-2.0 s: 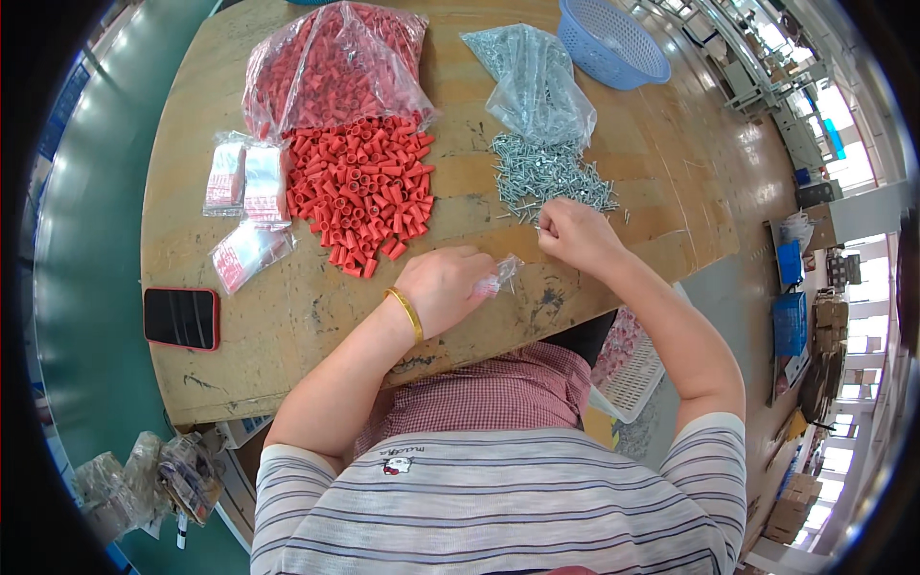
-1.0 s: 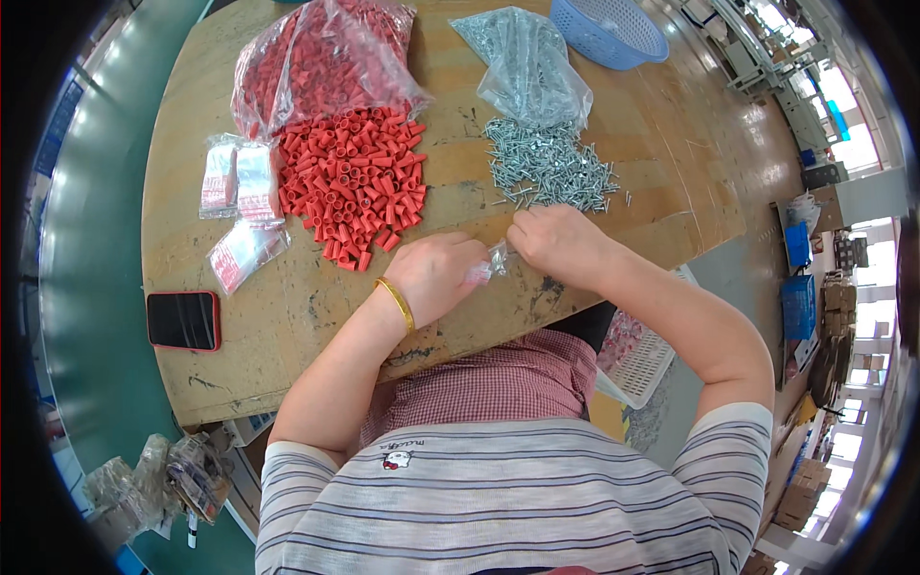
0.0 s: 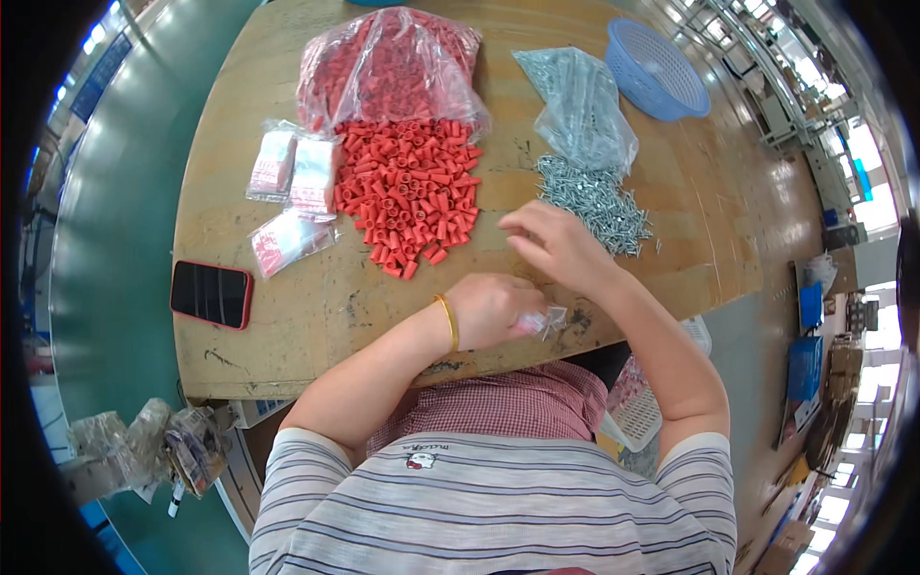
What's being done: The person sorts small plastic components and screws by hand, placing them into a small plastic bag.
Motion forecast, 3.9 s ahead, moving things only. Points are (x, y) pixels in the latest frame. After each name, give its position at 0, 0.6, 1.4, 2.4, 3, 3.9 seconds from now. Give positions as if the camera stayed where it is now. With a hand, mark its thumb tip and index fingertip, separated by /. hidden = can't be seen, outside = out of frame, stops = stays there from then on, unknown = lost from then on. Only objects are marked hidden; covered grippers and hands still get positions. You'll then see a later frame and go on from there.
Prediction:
bundle of small plastic bags: (529, 322) (527, 304) (518, 305) (512, 295) (494, 255) (508, 257)
small clear zip bag: (553, 319) (548, 296) (543, 296) (532, 292) (531, 282) (528, 285)
red plastic cap: hidden (481, 212) (541, 292) hidden (533, 279) (526, 289)
left hand: (531, 324)/(540, 308) (522, 308)/(532, 293) (516, 305)/(527, 290) (511, 295)/(527, 280) (526, 266)/(529, 262) (532, 267)/(532, 263)
right hand: (518, 245)/(509, 228) (498, 219)/(492, 205) (493, 221)/(489, 209) (548, 296)/(543, 276) (557, 278)/(553, 276) (552, 272)/(551, 277)

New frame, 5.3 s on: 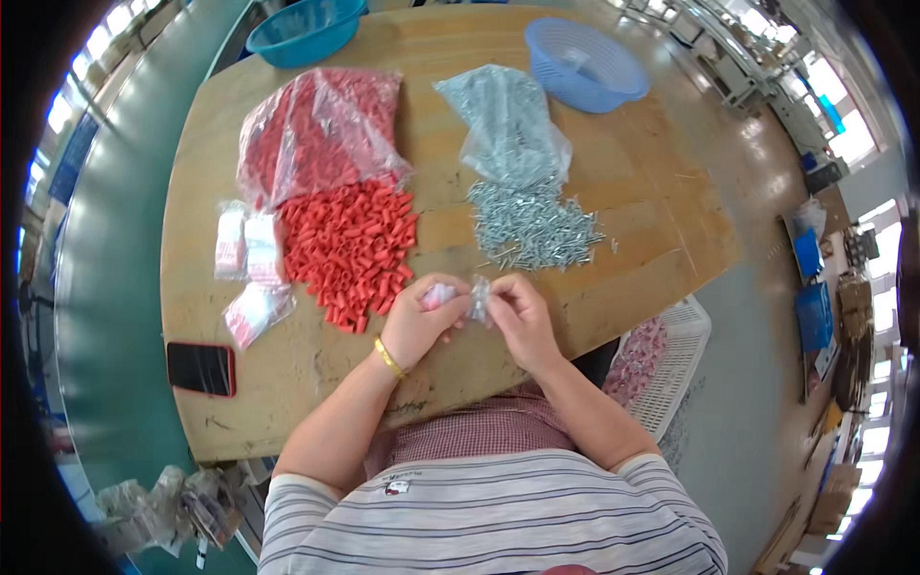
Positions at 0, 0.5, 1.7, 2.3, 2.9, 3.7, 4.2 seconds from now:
bundle of small plastic bags: (438, 296) (426, 301) (421, 302) (433, 308) (433, 309) (445, 318) (450, 318)
small clear zip bag: (480, 299) (469, 306) (463, 303) (464, 291) (458, 307) (466, 297) (469, 297)
right hand: (480, 307)/(481, 306) (482, 306)/(481, 298) (480, 303)/(486, 297) (475, 307)/(478, 305) (470, 316)/(476, 313) (498, 262)/(500, 255) (496, 259)/(496, 257)

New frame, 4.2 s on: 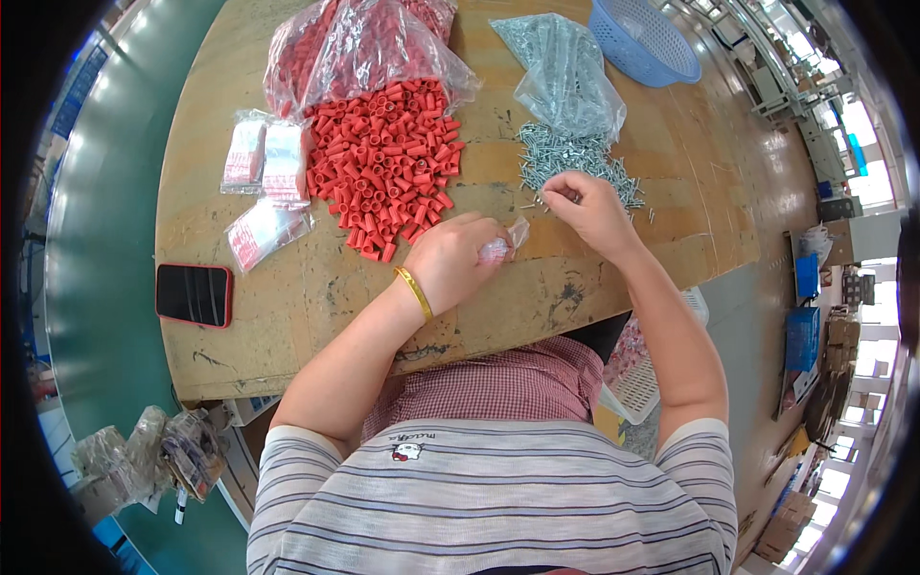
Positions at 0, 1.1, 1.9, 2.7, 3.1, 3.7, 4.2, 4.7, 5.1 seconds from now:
bundle of small plastic bags: (493, 252) (513, 297) (493, 263) (491, 248) (474, 231) (461, 235) (463, 221) (469, 242) (472, 235)
small clear zip bag: (517, 233) (535, 296) (518, 263) (521, 253) (515, 245) (492, 253) (591, 277) hidden hidden
red plastic caps: hidden hidden (520, 252) (524, 247) (518, 242) (562, 265) (590, 280) hidden hidden
left hand: (503, 255)/(503, 239) (515, 299)/(525, 292) (500, 266)/(507, 251) (499, 259)/(512, 240) (504, 241)/(504, 236) (487, 247)/(486, 245) (491, 238)/(494, 231) (498, 248)/(491, 240) (497, 238)/(487, 231)
right hand: (550, 200)/(548, 198) (448, 211)/(440, 199) (550, 246)/(547, 242) (547, 243)/(545, 238) (540, 240)/(539, 238) (509, 247)/(509, 247) (610, 274)/(604, 275) (624, 275)/(624, 266) (498, 251)/(497, 245)

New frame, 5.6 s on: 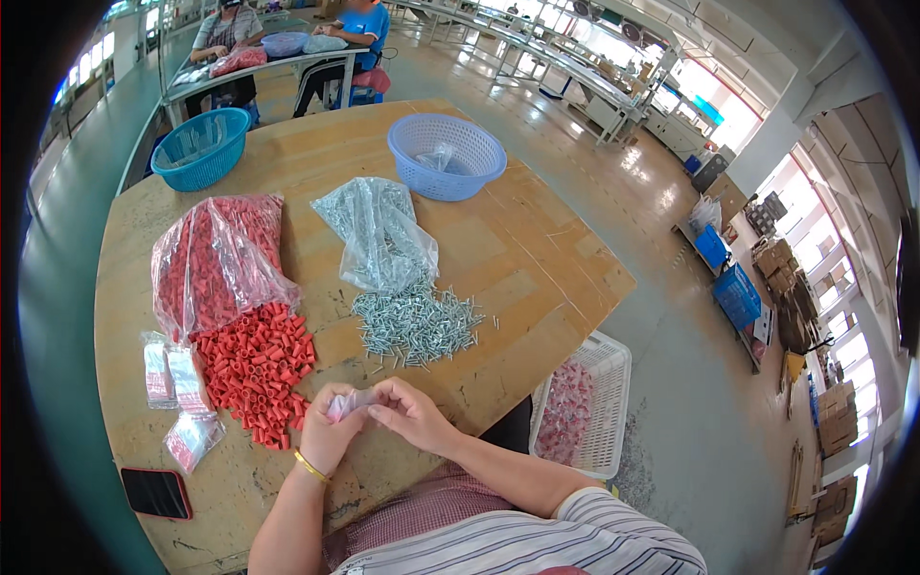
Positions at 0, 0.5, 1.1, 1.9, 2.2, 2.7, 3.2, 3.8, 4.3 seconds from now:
small clear zip bag: hidden (376, 406) (383, 394) (388, 406) (390, 407) (376, 387) (376, 379) (375, 396) (370, 386)
left hand: (365, 410)/(358, 397) (367, 397)/(372, 382) (352, 385)/(350, 397) (379, 406)/(374, 405) (374, 401)/(373, 397) (368, 400)/(358, 398) (372, 399)/(365, 392) (361, 398)/(357, 389) (370, 405)/(367, 397)
right hand: (375, 409)/(373, 406) (384, 396)/(381, 393) (396, 383)/(393, 382) (390, 392)/(387, 390) (394, 388)/(390, 387) (389, 393)/(393, 388) (385, 398)/(387, 394) (387, 409)/(391, 405) (384, 409)/(388, 407)

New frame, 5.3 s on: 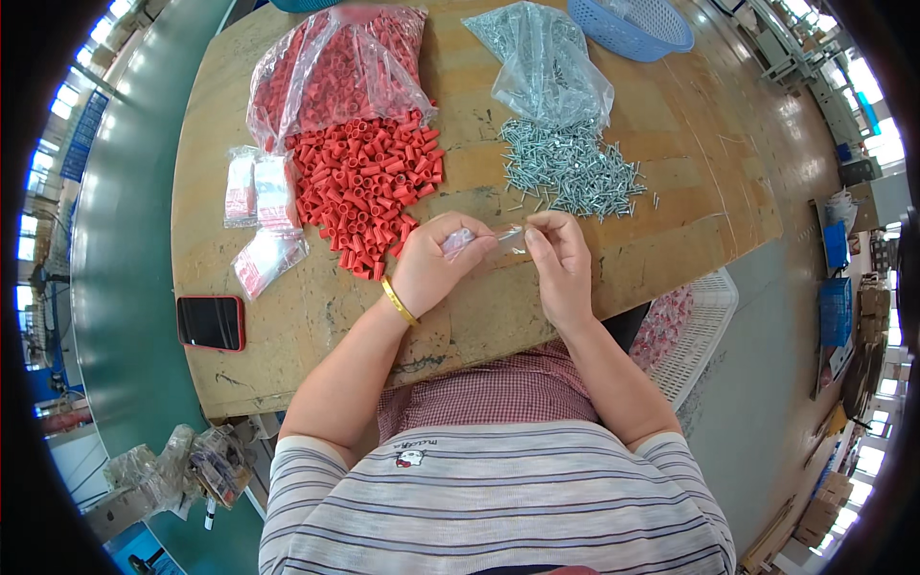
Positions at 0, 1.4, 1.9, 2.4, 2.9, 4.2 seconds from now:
bundle of small plastic bags: (457, 241) (470, 257) (476, 262) (469, 244) (471, 254) (474, 262)
small clear zip bag: (509, 241) (501, 226) (507, 227) (500, 223) (496, 230) (504, 239)
right hand: (532, 234)/(528, 229) (514, 239)/(515, 244) (517, 244)/(519, 248) (510, 244)/(514, 241) (511, 244)/(513, 246) (541, 231)/(539, 233)

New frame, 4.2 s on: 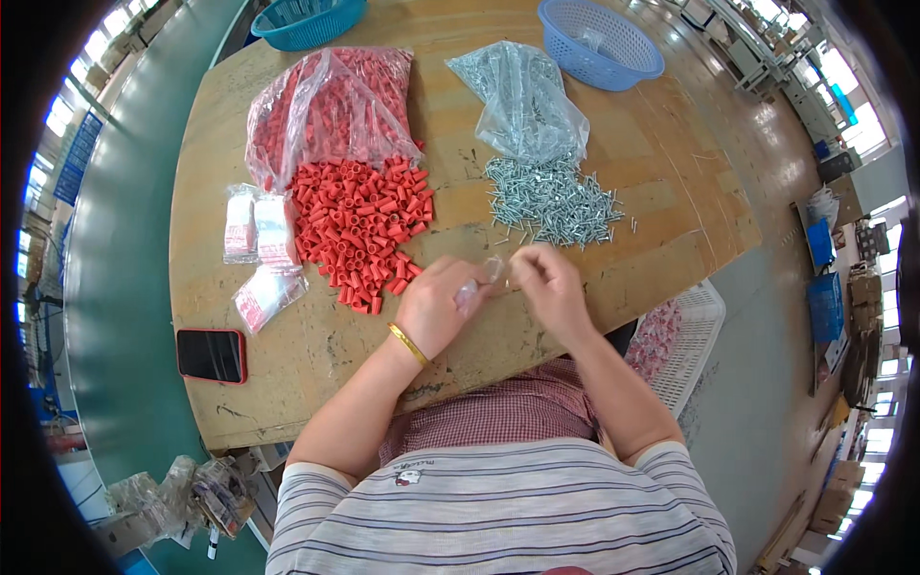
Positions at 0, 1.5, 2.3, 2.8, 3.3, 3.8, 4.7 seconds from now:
bundle of small plastic bags: (466, 293) (479, 297) (505, 343) (477, 295) (472, 294) (462, 284) (430, 277)
small clear zip bag: (493, 270) (501, 278) (531, 339) (501, 283) (486, 279) (489, 261) (470, 291)
red plastic caps: hidden hidden hidden (475, 228) (484, 257) (482, 264) hidden
left hand: (488, 293)/(486, 279) (486, 299)/(484, 289) (515, 344)/(518, 338) (489, 298)/(487, 289) (477, 284)/(477, 273) (473, 280)/(471, 269) (459, 280)/(460, 280)
right hand: (526, 261)/(525, 263) (518, 260)/(516, 253) (429, 279)/(410, 271) (475, 238)/(471, 232) (492, 262)/(481, 249) (508, 250)/(488, 221) (483, 277)/(481, 280)

